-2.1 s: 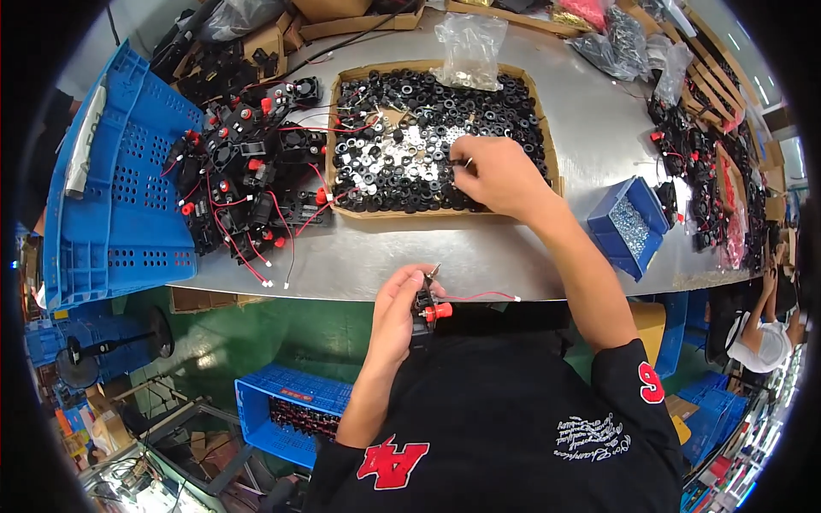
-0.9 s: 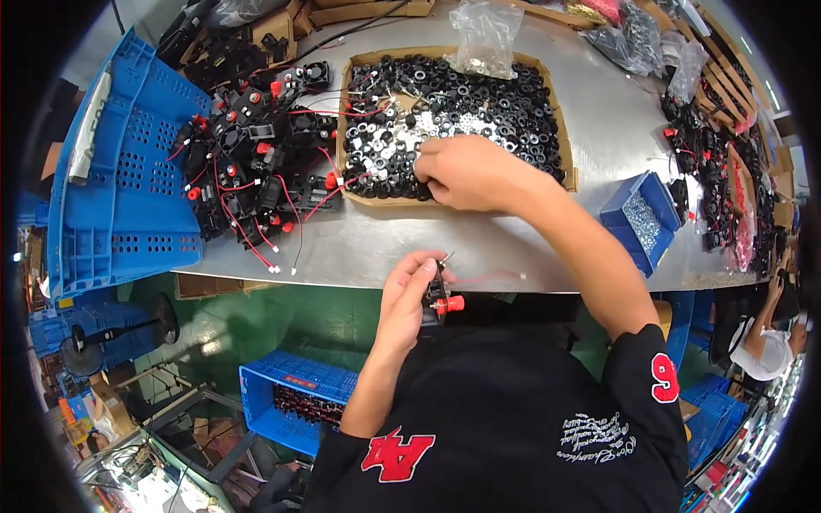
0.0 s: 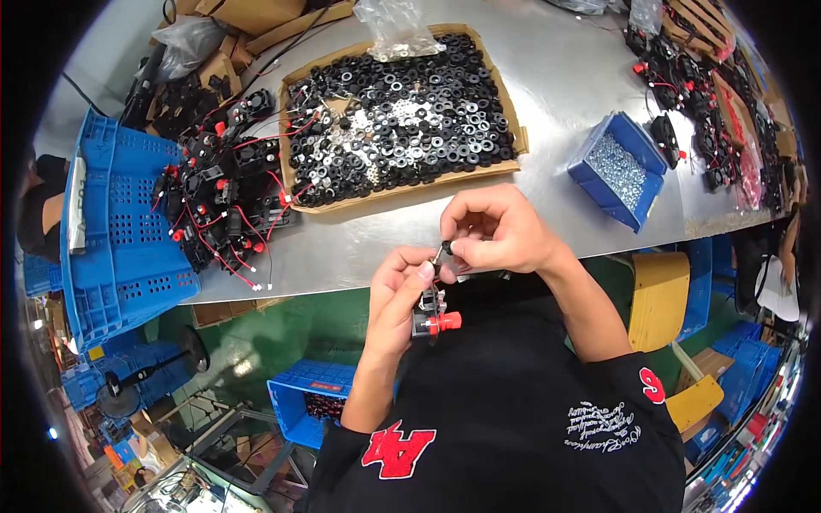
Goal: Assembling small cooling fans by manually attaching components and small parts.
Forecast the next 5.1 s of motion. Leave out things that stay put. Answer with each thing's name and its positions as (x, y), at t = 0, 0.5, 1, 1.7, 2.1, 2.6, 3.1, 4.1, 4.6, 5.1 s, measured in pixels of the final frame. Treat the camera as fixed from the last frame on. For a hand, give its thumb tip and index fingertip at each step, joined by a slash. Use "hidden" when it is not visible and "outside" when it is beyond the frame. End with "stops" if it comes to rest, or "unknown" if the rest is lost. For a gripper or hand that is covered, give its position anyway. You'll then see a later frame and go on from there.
black fan assembly with red knob and wire: (431, 314) (459, 309) (469, 304) (471, 257) (477, 269) (475, 267) (464, 258) (391, 264) (402, 255) (427, 243)
silver screw with black bushing: (437, 259) (466, 253) (472, 258) (519, 255) (484, 267) (483, 266) (477, 257) (396, 261) (413, 253) (417, 251)
small black ring bushing: (446, 246) (482, 242) (473, 251) (518, 254) hidden hidden hidden hidden hidden hidden
small black ring bushing: hidden hidden hidden hidden hidden hidden hidden hidden (425, 140) (439, 234)
left hand: (428, 265)/(437, 255) (458, 260)/(464, 253) (467, 256)/(471, 246) (480, 277)/(476, 226) (487, 288)/(480, 236) (483, 285)/(479, 247) (482, 277)/(475, 242) (394, 280)/(403, 238) (428, 268)/(413, 242) (452, 258)/(436, 232)
right hand: (461, 246)/(453, 237) (490, 240)/(484, 234) (485, 244)/(476, 242) (528, 263)/(518, 229) (503, 266)/(494, 249) (500, 266)/(488, 249) (500, 279)/(501, 226) (422, 140)/(427, 132) (429, 143)/(431, 128) (447, 240)/(444, 233)

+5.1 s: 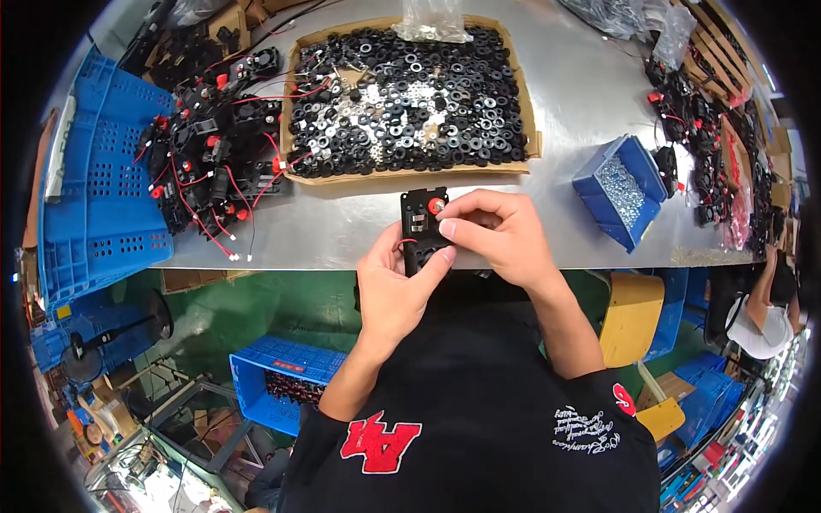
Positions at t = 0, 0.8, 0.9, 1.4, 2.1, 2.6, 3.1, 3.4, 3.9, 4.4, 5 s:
black fan assembly with red knob and wire: (426, 231) (407, 240) (402, 239) (383, 244) (400, 241) (400, 245) (429, 237) (449, 235) (462, 239) (435, 243) (409, 248)
silver screw with black bushing: (414, 238) (419, 235) (415, 236) (395, 239) (412, 237) (412, 241) (442, 235) (463, 235) (476, 242) (446, 244) (419, 248)
small black ring bushing: (440, 223) (419, 235) (415, 236) (395, 239) (412, 237) (412, 241) (442, 235) (461, 235) hidden hidden hidden
small silver washer: hidden hidden hidden hidden (402, 77) (405, 107) (470, 229) (475, 235) (479, 242) (446, 244) (419, 248)
left hand: (451, 250)/(436, 220) (426, 249)/(424, 235) (419, 251)/(418, 237) (398, 255)/(399, 241) (418, 251)/(415, 237) (421, 255)/(416, 239) (451, 251)/(441, 231) (471, 251)/(459, 226) (480, 260)/(465, 229) (452, 268)/(447, 242) (425, 271)/(422, 244)
right hand: (448, 231)/(445, 223) (408, 134)/(408, 130) (384, 104)/(388, 99) (382, 89)/(393, 82) (408, 79)/(405, 79) (412, 114)/(412, 117) (481, 231)/(475, 219) (488, 238)/(482, 225) (492, 245)/(487, 235) (467, 158)/(469, 152) (432, 95)/(432, 94)

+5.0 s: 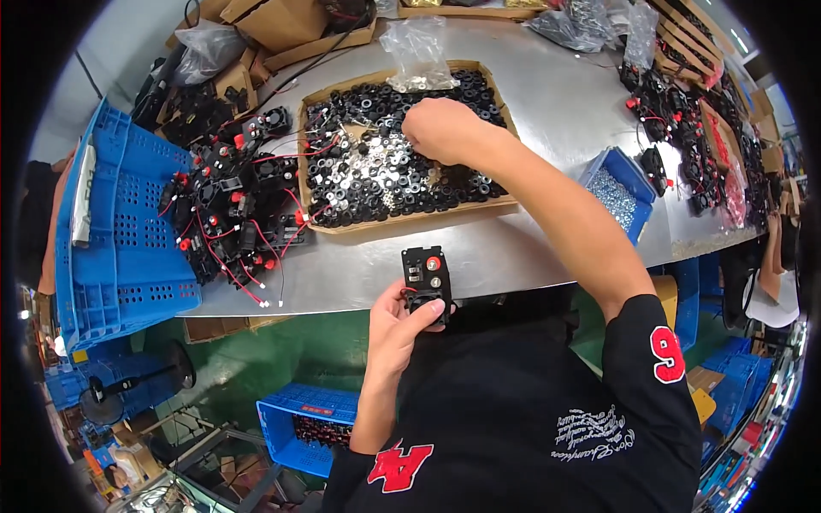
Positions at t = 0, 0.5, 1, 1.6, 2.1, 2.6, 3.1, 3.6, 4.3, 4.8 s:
black fan assembly with red knob and wire: (426, 283) (430, 282) (458, 270) (469, 263) (467, 260) (467, 258) (463, 260) (440, 258) (437, 278) (440, 284)
silver screw with black bushing: (435, 282) (437, 283) (471, 267) hidden hidden hidden hidden hidden hidden hidden
small silver nut: hidden hidden (477, 268) (487, 255) (485, 248) (488, 247) hidden hidden hidden hidden
left hand: (443, 302)/(437, 279) (449, 300)/(434, 270) (477, 284)/(443, 253) (484, 268)/(458, 237) (483, 261)/(457, 233) (481, 262)/(456, 231) (478, 264)/(454, 234) (468, 266)/(433, 240) (420, 285)/(460, 261) (425, 300)/(461, 260)
right hand: (428, 140)/(428, 139) (462, 182)/(466, 180) (485, 273)/(479, 265) (496, 255)/(486, 250) (498, 250)/(494, 240) (501, 253)/(493, 243) (497, 259)/(490, 242) (490, 261)/(483, 245) (506, 253)/(506, 239) (506, 251)/(506, 242)

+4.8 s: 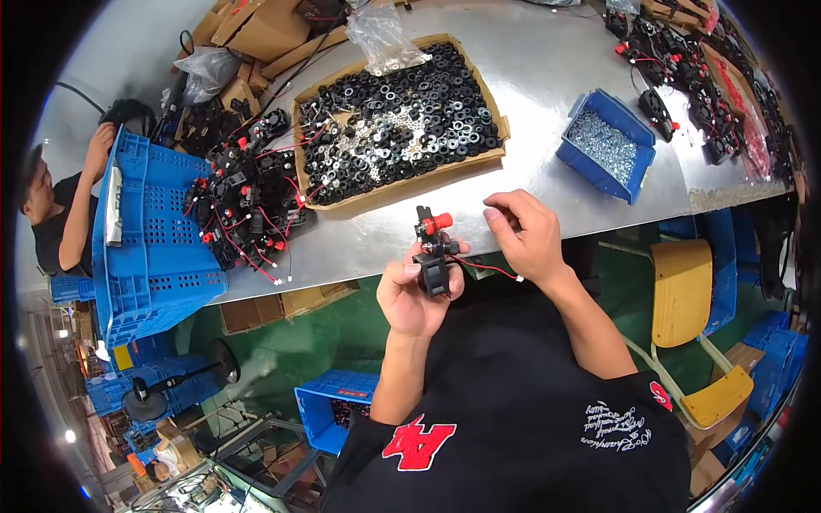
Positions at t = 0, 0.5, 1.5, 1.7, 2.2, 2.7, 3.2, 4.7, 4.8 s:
black fan assembly with red knob and wire: (432, 251) (428, 244) (235, 212) (235, 206) (234, 189) stops
black fan assembly with red knob and wire: (657, 113) (657, 113) (653, 117) (704, 123) (437, 252) (366, 255) (361, 251) (380, 295) (382, 294)
left hand: (408, 264)/(447, 224) (402, 251)/(443, 215) (255, 197)/(217, 209) (320, 223)/(316, 219) (445, 265)/(406, 230) (357, 252)/(362, 239) (363, 276)/(366, 239) (366, 259)/(392, 263) (364, 262)/(390, 264)
right hand: (495, 212)/(495, 203) (485, 221)/(486, 213) (659, 129)/(673, 121) (694, 127)/(708, 130) (450, 268)/(455, 244) (408, 170)/(408, 154) (369, 104)/(379, 100) (402, 128)/(402, 120) (406, 105)/(404, 97)

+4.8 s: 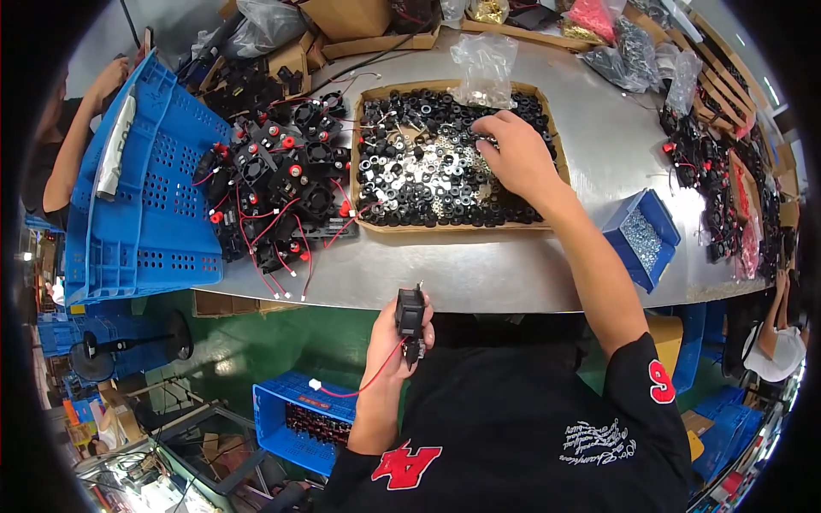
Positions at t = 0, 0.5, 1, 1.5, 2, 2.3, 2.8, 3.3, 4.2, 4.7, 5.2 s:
black fan assembly with red knob and wire: (410, 326) (415, 323) (423, 321) (424, 324) (427, 325) (423, 325) (434, 326) (450, 340) (458, 340) (483, 339) (507, 357)
silver screw with black bushing: (421, 286) hidden hidden hidden hidden hidden (446, 285) (464, 295) (473, 295) (491, 298) (515, 310)
small black ring bushing: hidden hidden hidden hidden hidden hidden hidden hidden (487, 271) (498, 288) (511, 297)
left hand: (401, 291)/(427, 298) (406, 298)/(433, 298) (415, 294)/(443, 293) (415, 295)/(444, 297) (417, 295)/(446, 298) (413, 294)/(442, 298) (423, 294)/(451, 296) (445, 295)/(467, 299) (455, 294)/(475, 300) (482, 295)/(494, 307) (513, 311)/(515, 319)
right hand: (483, 143)/(481, 134) (506, 128)/(504, 118) (487, 176)/(487, 165) (495, 176)/(500, 172) (498, 176)/(497, 169) (496, 168)/(497, 162) (485, 172)/(485, 164) (492, 171)/(496, 165) (500, 274)/(490, 257) (506, 295)/(497, 282) (519, 293)/(505, 292)

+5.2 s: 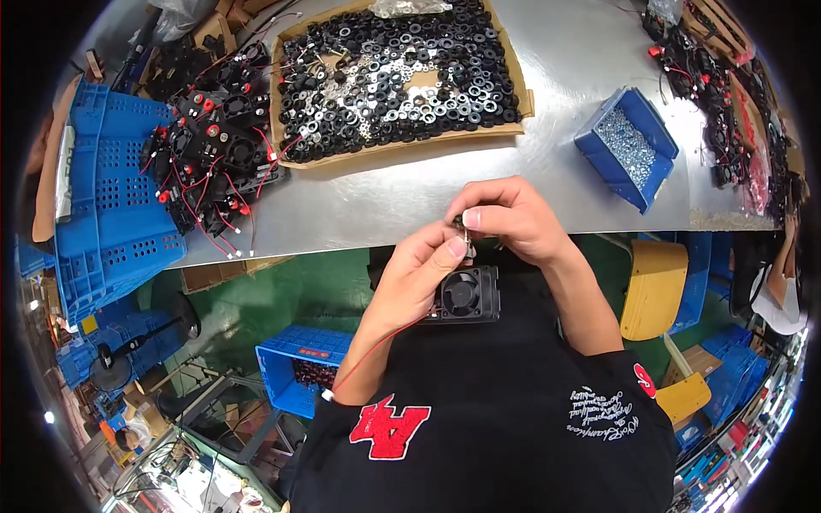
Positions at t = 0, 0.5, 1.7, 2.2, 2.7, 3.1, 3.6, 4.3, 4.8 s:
black fan assembly with red knob and wire: (462, 295) (474, 290) (461, 210) (482, 217) (486, 229) (485, 229) (476, 234) (430, 230) (392, 256)
silver screw with black bushing: (466, 237) (470, 230) (494, 255) (513, 227) hidden hidden hidden (438, 232) hidden
small black ring bushing: (459, 222) (469, 233) (492, 255) (513, 223) hidden hidden hidden hidden hidden
left hand: (461, 239)/(471, 249) (472, 244)/(473, 248) (453, 203)/(455, 192) (487, 243)/(474, 199) (478, 244)/(485, 215) (453, 237)/(482, 218) (445, 252)/(481, 214) (445, 256)/(442, 211) (360, 290)/(415, 219)
right hand: (467, 216)/(452, 217) (480, 227)/(464, 226) (504, 259)/(496, 243) (521, 232)/(518, 210) (519, 243)/(514, 225) (517, 239)/(515, 216) (510, 248)/(510, 226) (499, 158)/(498, 147) (473, 88)/(481, 80)

